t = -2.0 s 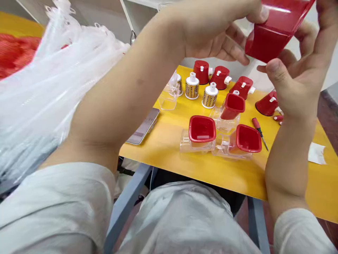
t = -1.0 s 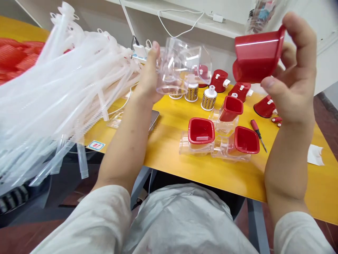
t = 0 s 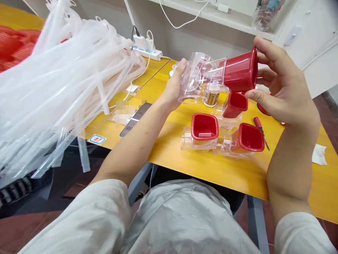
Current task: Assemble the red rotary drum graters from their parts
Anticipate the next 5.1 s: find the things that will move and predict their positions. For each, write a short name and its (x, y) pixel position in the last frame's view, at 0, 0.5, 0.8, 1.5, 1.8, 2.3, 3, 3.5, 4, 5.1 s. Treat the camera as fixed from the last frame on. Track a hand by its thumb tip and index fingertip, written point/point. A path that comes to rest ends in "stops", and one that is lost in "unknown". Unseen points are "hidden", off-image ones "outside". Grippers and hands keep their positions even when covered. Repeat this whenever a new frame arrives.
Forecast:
red square food pusher: (240, 71) (241, 73) (243, 75) (262, 64) (238, 70) (236, 51) (218, 61) (178, 76) (193, 96) (192, 88)
clear plastic grater housing: (201, 78) (200, 77) (201, 77) (194, 66) (201, 69) (199, 57) (217, 96) (187, 95) (193, 110) (198, 108)
left hand: (183, 48)/(202, 71) (181, 45)/(200, 70) (178, 46)/(198, 69) (180, 78)/(157, 35) (194, 80)/(181, 56) (190, 87)/(173, 46) (208, 111)/(209, 65) (190, 109)/(185, 81) (189, 122)/(194, 98) (189, 109)/(183, 68)
right hand: (239, 108)/(256, 41) (242, 105)/(259, 43) (244, 109)/(260, 49) (281, 48)/(263, 55) (255, 65)/(245, 60) (236, 90)/(243, 21) (229, 89)/(239, 20) unknown

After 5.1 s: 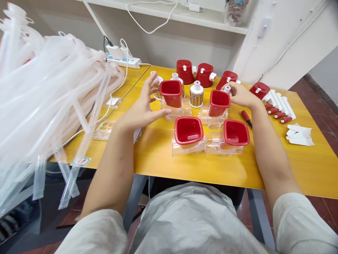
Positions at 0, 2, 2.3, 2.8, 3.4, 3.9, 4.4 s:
red square food pusher: (236, 134) (236, 134) (236, 134) (234, 131) (272, 129) (236, 121) (237, 115)
clear plastic grater housing: (223, 145) (223, 145) (223, 145) (221, 142) (239, 143) (223, 142) (224, 137)
red suction base: (259, 91) hidden (209, 195) (193, 166) (214, 152) (218, 155) (218, 155)
left hand: (173, 114)/(160, 73) (199, 201)/(184, 169) outside/(217, 165) (184, 202)/(200, 152) (219, 177)/(214, 137) (227, 172)/(220, 137) (229, 161)/(221, 134)

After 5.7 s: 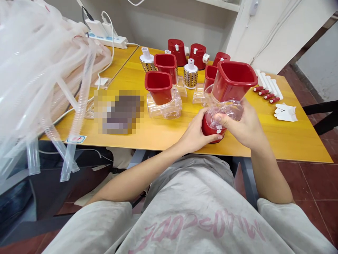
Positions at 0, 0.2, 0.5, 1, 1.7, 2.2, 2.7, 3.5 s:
red square food pusher: (233, 81) (235, 82) (234, 81) (233, 82) (227, 82) (227, 78) (227, 81) (241, 82)
clear plastic grater housing: (224, 109) (225, 109) (225, 109) (222, 112) (217, 113) (216, 104) (216, 107) (229, 105)
red suction base: (213, 127) (213, 127) (213, 127) (212, 131) (208, 131) (208, 126) (211, 129) (220, 124)
left hand: (223, 137)/(214, 111) (223, 137)/(215, 112) (224, 137)/(215, 111) (220, 130)/(218, 112) (218, 141)/(213, 109) (211, 126)/(210, 100) (227, 128)/(206, 102) (229, 156)/(227, 126)
right hand: (212, 116)/(219, 98) (212, 116)/(220, 99) (211, 117)/(220, 99) (243, 115)/(225, 95) (224, 130)/(226, 129) (216, 135)/(223, 135) (224, 139)/(225, 124) (231, 126)/(224, 108)

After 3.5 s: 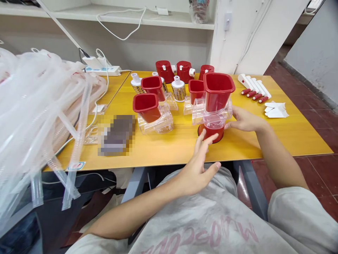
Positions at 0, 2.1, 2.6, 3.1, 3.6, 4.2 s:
red square food pusher: (218, 92) (218, 92) (218, 92) (218, 92) (218, 92) (207, 99)
clear plastic grater housing: (212, 115) (212, 115) (212, 115) (212, 115) (212, 115) (208, 121)
metal grater drum with white ends: (178, 90) hidden (181, 145) (181, 139) (185, 120) (193, 119)
white crank handle with red grip: (245, 83) (240, 99) (236, 98) (238, 103) (240, 111) (235, 126)
right hand: (220, 132)/(213, 115) (250, 96)/(247, 93) (234, 102)/(237, 101) (237, 96)/(238, 85) (230, 114)/(230, 94) (216, 132)/(219, 107)

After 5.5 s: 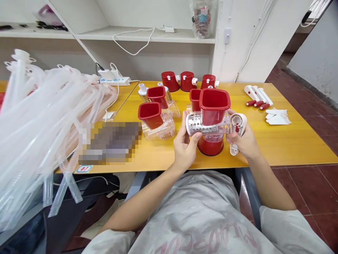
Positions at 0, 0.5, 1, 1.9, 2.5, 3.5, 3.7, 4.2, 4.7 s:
red square food pusher: (214, 107) (213, 105) (213, 105) (210, 104) (213, 105) (213, 111) (216, 114) (222, 119) (206, 111)
clear plastic grater housing: (212, 127) (212, 126) (212, 126) (210, 126) (212, 126) (212, 130) (211, 133) (213, 133) (209, 136)
red suction base: (211, 145) (211, 145) (211, 145) (207, 143) (209, 142) (207, 150) (204, 150) (201, 152) (205, 163)
metal grater drum with white ends: (203, 123) (212, 125) (209, 123) (210, 125) (211, 125) (212, 130) (211, 131) (208, 131) (209, 135)
white crank handle with red grip: (236, 132) (242, 131) (239, 135) (242, 137) (249, 137) (249, 144) (255, 148) (263, 157) (258, 155)
left hand: (200, 132)/(188, 110) (201, 132)/(193, 104) (201, 127)/(197, 105) (199, 128)/(200, 104) (203, 130)/(190, 99) (205, 142)/(187, 112) (205, 148)/(184, 119) (203, 151)/(189, 127) (195, 137)/(180, 106)
right hand: (231, 131)/(226, 115) (239, 132)/(230, 118) (244, 128)/(233, 135) (245, 136)/(232, 121) (251, 131)/(233, 110) (249, 139)/(245, 136) (255, 142)/(252, 141) (267, 153)/(258, 143) (253, 144)/(245, 136)

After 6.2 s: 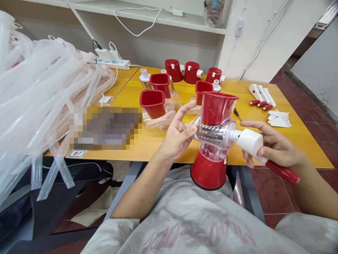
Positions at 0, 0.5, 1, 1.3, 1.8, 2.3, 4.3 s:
red square food pusher: (218, 107) (222, 108) (218, 104) (216, 106) (218, 113) (219, 114) (225, 109)
clear plastic grater housing: (214, 136) (216, 136) (213, 131) (212, 131) (214, 136) (214, 137) (220, 131)
red suction base: (209, 170) (210, 160) (208, 151) (210, 150) (209, 151) (209, 152) (216, 151)
metal grater drum with white ends: (212, 133) (213, 134) (211, 129) (210, 130) (212, 136) (212, 137) (219, 130)
white crank handle with red grip: (257, 150) (249, 142) (243, 136) (241, 136) (248, 148) (247, 150) hidden
left hand: (198, 126)/(195, 104) (198, 127)/(198, 97) (198, 126)/(201, 101) (198, 130)/(198, 99) (201, 134)/(202, 101) (201, 134)/(205, 101) (221, 149)/(210, 113)

